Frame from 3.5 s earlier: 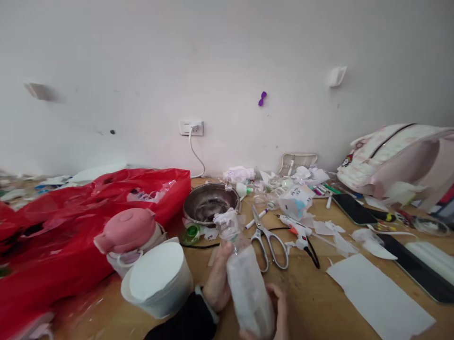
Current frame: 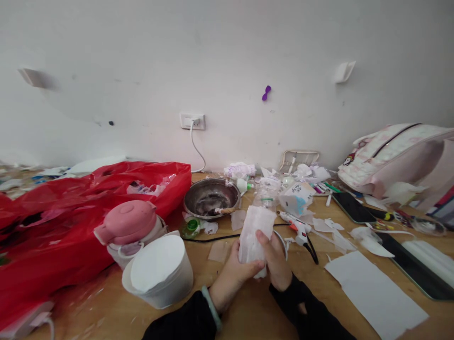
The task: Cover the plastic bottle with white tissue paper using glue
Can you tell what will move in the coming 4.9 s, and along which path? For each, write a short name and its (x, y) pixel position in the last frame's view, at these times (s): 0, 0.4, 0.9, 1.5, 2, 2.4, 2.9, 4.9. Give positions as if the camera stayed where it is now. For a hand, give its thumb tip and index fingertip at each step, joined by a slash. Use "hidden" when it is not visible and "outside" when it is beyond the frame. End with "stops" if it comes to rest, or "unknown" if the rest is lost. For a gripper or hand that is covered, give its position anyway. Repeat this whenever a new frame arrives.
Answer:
tissue-covered plastic bottle: (258, 227) (258, 225) (258, 221) (264, 221) (248, 276) (252, 290) (255, 291) (249, 259)
white tissue sheet: (372, 291) (372, 291) (372, 291) (372, 291) (372, 291) (372, 291) (372, 291) (283, 295)
left hand: (264, 262)/(249, 239) (267, 267)/(242, 236) (269, 270)/(250, 242) (263, 277)/(259, 239) (242, 247)/(249, 237) (249, 265)/(258, 247) (256, 263)/(262, 255) (278, 292)/(293, 280)

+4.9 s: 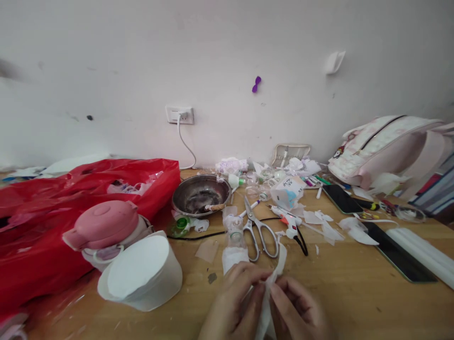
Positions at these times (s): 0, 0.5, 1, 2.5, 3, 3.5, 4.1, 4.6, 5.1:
white tissue sheet: (268, 293) (270, 298) (270, 298) (273, 296) (269, 296) (274, 279) (271, 289) (269, 291) (268, 292)
left hand: (264, 288)/(280, 276) (264, 291)/(282, 289) (261, 285)/(275, 284) (258, 301)/(279, 289) (259, 294)/(265, 296) (263, 296)/(266, 296) (265, 298)/(262, 303) (264, 295)/(264, 299) (261, 293)/(262, 301)

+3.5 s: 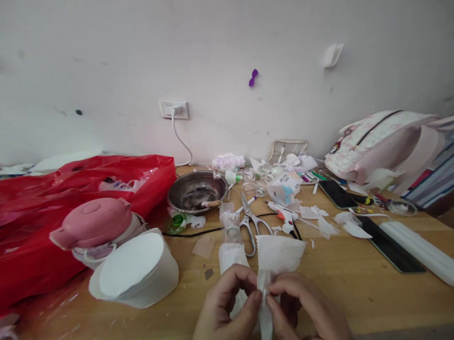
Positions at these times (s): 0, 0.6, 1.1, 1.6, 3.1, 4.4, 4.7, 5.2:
white tissue sheet: (270, 274) (268, 284) (265, 286) (264, 287) (261, 289) (262, 285) stops
left hand: (259, 291)/(262, 291) (261, 292)/(259, 297) (260, 290)/(260, 294) (258, 287)/(258, 296) (256, 287)/(257, 295) (254, 290)/(256, 296) (254, 293)/(256, 297) (252, 293)/(255, 300)

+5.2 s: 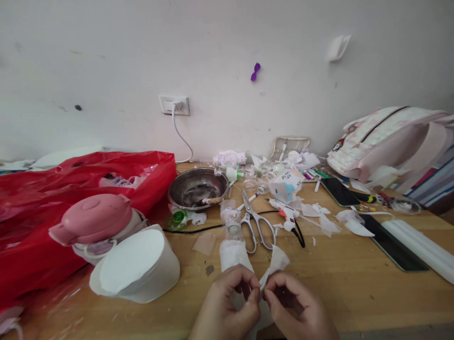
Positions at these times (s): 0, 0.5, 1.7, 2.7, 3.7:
white tissue sheet: (263, 282) (263, 283) (265, 278) (264, 289) (260, 294)
left hand: (253, 290)/(256, 297) (255, 292)/(257, 297) (255, 288)/(261, 291) (261, 284)/(269, 289) (255, 281)/(251, 274)

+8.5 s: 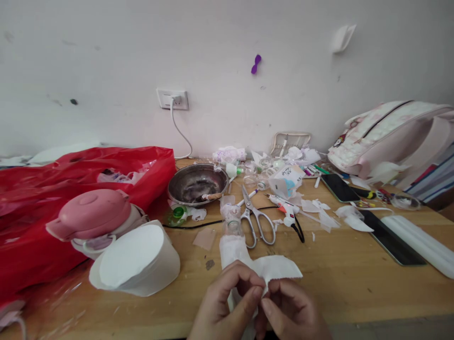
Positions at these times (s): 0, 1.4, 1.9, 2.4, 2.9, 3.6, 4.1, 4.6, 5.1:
left hand: (261, 287)/(263, 294) (255, 285)/(246, 252) (258, 291)/(259, 283) (258, 288)/(256, 292) (261, 292)/(257, 293) (262, 284)/(255, 284) (262, 296)/(259, 290) (263, 299)/(260, 292) (262, 294)/(260, 290)
right hand: (256, 293)/(259, 304) (262, 277)/(255, 289) (264, 279)/(257, 293) unknown

